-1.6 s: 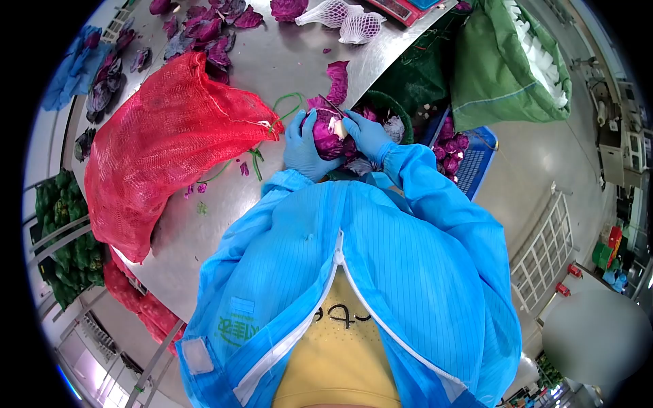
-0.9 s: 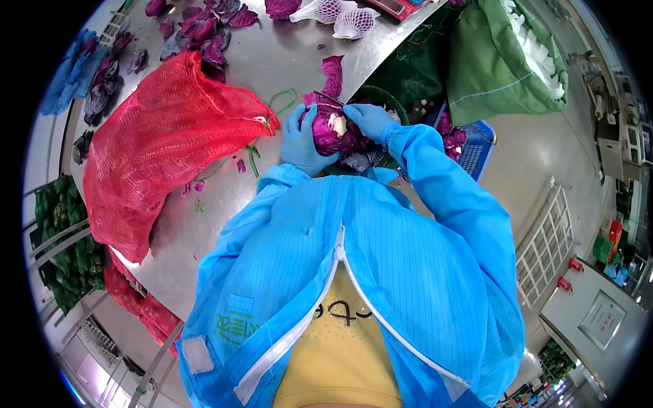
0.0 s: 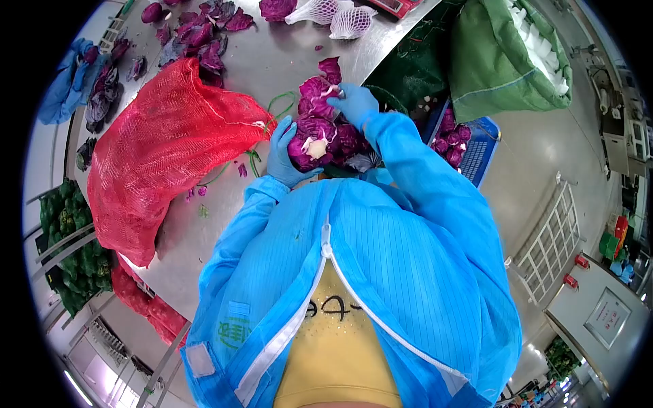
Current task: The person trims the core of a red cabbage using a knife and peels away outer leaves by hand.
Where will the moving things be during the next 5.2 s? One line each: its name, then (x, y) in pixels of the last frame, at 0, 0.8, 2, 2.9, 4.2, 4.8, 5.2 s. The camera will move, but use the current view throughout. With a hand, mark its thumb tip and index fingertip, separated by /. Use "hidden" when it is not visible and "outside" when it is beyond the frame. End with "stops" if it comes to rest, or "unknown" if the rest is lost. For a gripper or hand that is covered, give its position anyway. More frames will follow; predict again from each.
red cabbage head: (311, 145) (300, 150) (289, 147) (289, 142) (274, 143) (285, 147) (294, 146)
curved trimming knife: (335, 91) (315, 105) (313, 110) (311, 118) (309, 118) (319, 119) (317, 116)
large purple cabbage leaf: (317, 98) (333, 69) stops
left hand: (323, 168)/(295, 128) (308, 172)/(275, 135) (303, 176)/(270, 127) (305, 169)/(264, 130) (281, 145)/(254, 147) (255, 151)/(289, 143) (274, 142)/(287, 139)
right hand: (327, 102)/(334, 92) (308, 125)/(313, 123) (312, 138)/(302, 123) (302, 134)/(296, 113) (299, 148)/(299, 118) (310, 144)/(311, 130) (320, 138)/(317, 126)

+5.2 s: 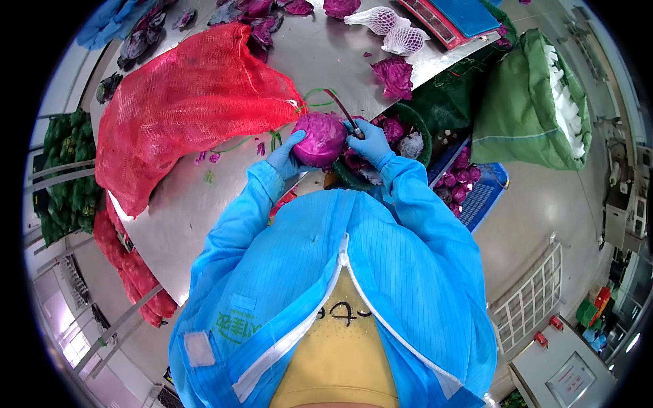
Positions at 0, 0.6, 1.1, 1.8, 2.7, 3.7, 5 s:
red cabbage head: (319, 140) (300, 150) (308, 145) (311, 142) (312, 142) (314, 146) (310, 150)
curved trimming knife: (349, 117) (345, 135) (336, 128) (322, 128) (367, 120) (342, 84) (341, 152)
small purple leaf scrap: hidden (344, 121) (342, 88) stops
left hand: (302, 129)/(313, 131) (305, 145)/(276, 138) (310, 139)/(291, 130) (312, 137)/(292, 128) (314, 138)/(292, 130) (322, 153)/(296, 129) (315, 165)/(292, 130)
right hand: (346, 139)/(346, 127) (339, 139)/(342, 132) (325, 144)/(323, 118) (336, 127)/(334, 116) (354, 118)/(361, 110) (341, 94)/(347, 92) (325, 168)/(338, 137)

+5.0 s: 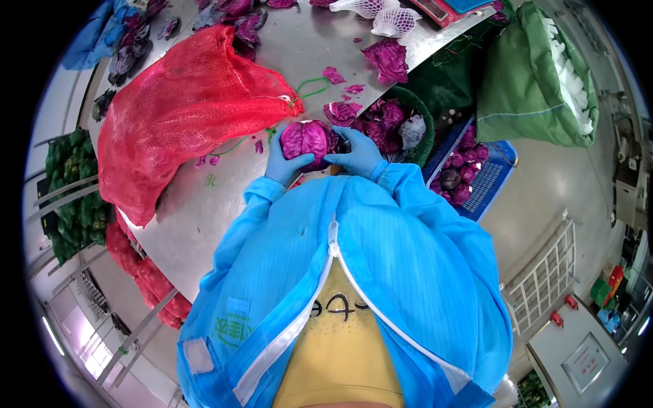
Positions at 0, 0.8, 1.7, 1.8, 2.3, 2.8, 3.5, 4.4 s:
red cabbage head: (307, 144) (304, 137) (309, 126) (311, 125) (310, 127) (308, 132) (312, 135) (323, 132)
curved trimming knife: (340, 143) (390, 112) (340, 108) (348, 120) (368, 124) (350, 104) (342, 116) (336, 114)
left hand: (313, 158)/(287, 125) (286, 147)/(293, 124) (300, 134)/(303, 118) (312, 144)/(288, 113) (327, 148)/(275, 115) (328, 150)/(283, 116) (330, 156)/(290, 116) (337, 152)/(300, 114)
right hand: (325, 161)/(335, 128) (377, 126)/(386, 114) (322, 138)/(334, 110) (325, 133)/(333, 116) (351, 126)/(353, 111) (332, 126)/(338, 120) (341, 122)/(343, 102) (345, 128)/(345, 111)

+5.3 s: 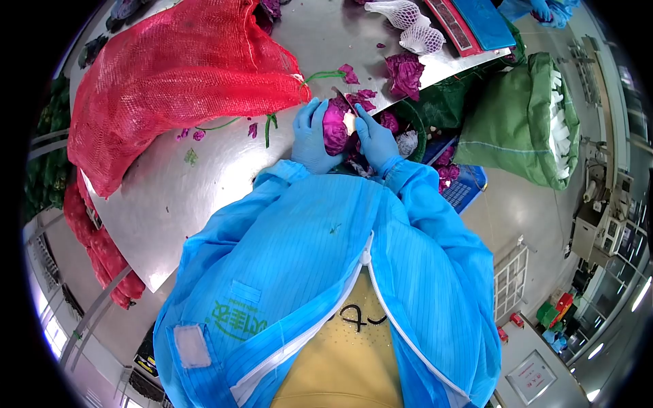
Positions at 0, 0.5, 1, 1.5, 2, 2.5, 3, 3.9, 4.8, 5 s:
red cabbage head: (339, 125) (341, 128) (331, 132) (317, 139) (318, 138) (314, 137) (305, 136) stops
curved trimming knife: (353, 108) (353, 107) (358, 98) (370, 106) (345, 112) (335, 106) (330, 122) (333, 114) (371, 118) (341, 117)
white-ribbed purple leaf piece: hidden hidden (354, 108) (359, 105) (367, 101) stops
left hand: (343, 150)/(326, 102) (344, 153)/(326, 104) (336, 155)/(316, 111) (294, 114)/(321, 113) (319, 147)/(305, 115) (323, 148)/(313, 114) (316, 165)/(292, 113) (314, 163)/(286, 113) (318, 162)/(285, 115) (314, 159)/(280, 113)
right hand: (356, 120)/(358, 107) (362, 116)/(358, 106) (358, 104)/(363, 92) (354, 113)/(365, 106) (341, 120)/(345, 116) (342, 117)/(347, 112) (329, 139)/(326, 117) (329, 143)/(335, 129) (355, 130)/(361, 106) (333, 146)/(333, 112)

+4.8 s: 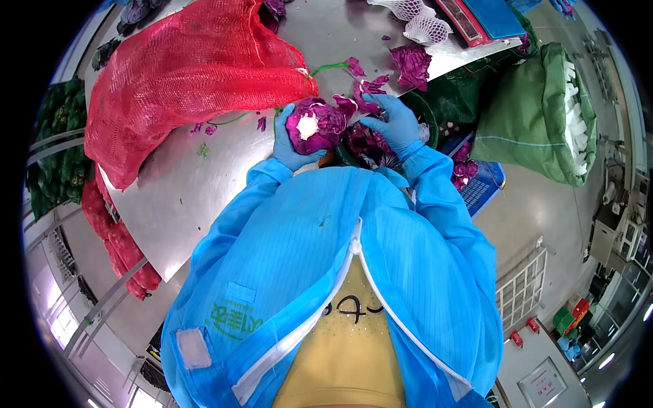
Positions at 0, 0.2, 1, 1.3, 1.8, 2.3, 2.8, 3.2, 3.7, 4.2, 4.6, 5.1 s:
red cabbage head: (314, 125) (311, 124) (303, 117) (304, 116) (307, 115) (308, 114) (309, 114) (307, 117) (308, 116) (322, 117) (314, 112) (317, 123)
curved trimming knife: (375, 108) (346, 108) (336, 102) (352, 105) (333, 100) (344, 122) (374, 104) (347, 113) (369, 108) (372, 93) (384, 89) (408, 110)
curled purple cabbage leaf: hidden hidden hidden hidden hidden hidden hidden (331, 103) (346, 109) hidden hidden hidden
thin magenta cabbage leaf: hidden hidden hidden hidden hidden hidden hidden hidden hidden (348, 106) (344, 87) (372, 118)
left hand: (325, 154)/(291, 108) (321, 151)/(286, 106) (310, 142)/(281, 103) (311, 141)/(282, 105) (320, 138)/(285, 102) (322, 136)/(286, 101) (321, 136)/(287, 100) (314, 140)/(282, 105) (287, 122)/(301, 115) (291, 106)/(322, 111) (283, 107)/(323, 112) (285, 113)/(323, 120)
right hand: (359, 121)/(365, 97) (338, 137)/(338, 104) (332, 131)/(337, 120) (343, 132)/(350, 120) (319, 135)/(336, 93) (336, 120)/(341, 110) (354, 114)/(370, 101) (333, 129)/(338, 121) (355, 125)/(357, 120) (354, 104)/(349, 95) (363, 94)/(360, 93) (391, 122)/(391, 118)

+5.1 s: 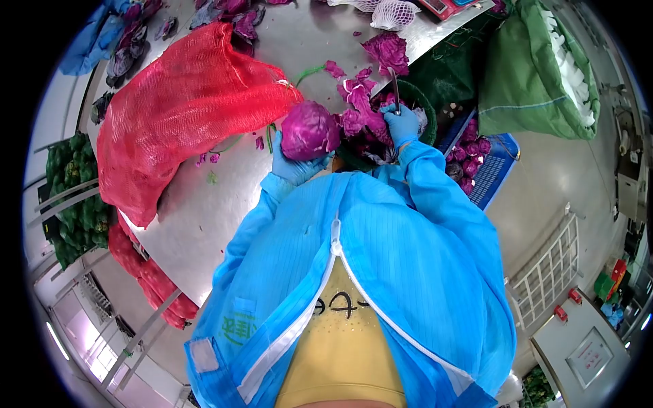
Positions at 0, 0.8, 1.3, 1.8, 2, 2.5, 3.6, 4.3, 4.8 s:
red cabbage head: (309, 131) (325, 134) (322, 142) (320, 141) (313, 137) (302, 134) (314, 131) (314, 132) (310, 138)
curved trimming knife: (397, 98) (366, 111) (357, 103) (368, 87) (350, 122) (398, 93) (344, 94) (349, 111) (339, 112)
left hand: (276, 129)/(315, 127) (284, 128)/(310, 118) (322, 148)/(311, 120) (307, 154)/(308, 124) (307, 150)/(302, 118) (275, 143)/(296, 121) (316, 156)/(303, 102) (314, 160)/(306, 103) (314, 168)/(297, 112)
right hand: (383, 114)/(383, 110) (346, 139)/(345, 101) (341, 116)/(342, 104) (354, 106)/(363, 91) (336, 130)/(340, 113) (374, 109)/(381, 102) (330, 100)/(336, 98) (329, 118)/(333, 110) (338, 132)/(343, 117)

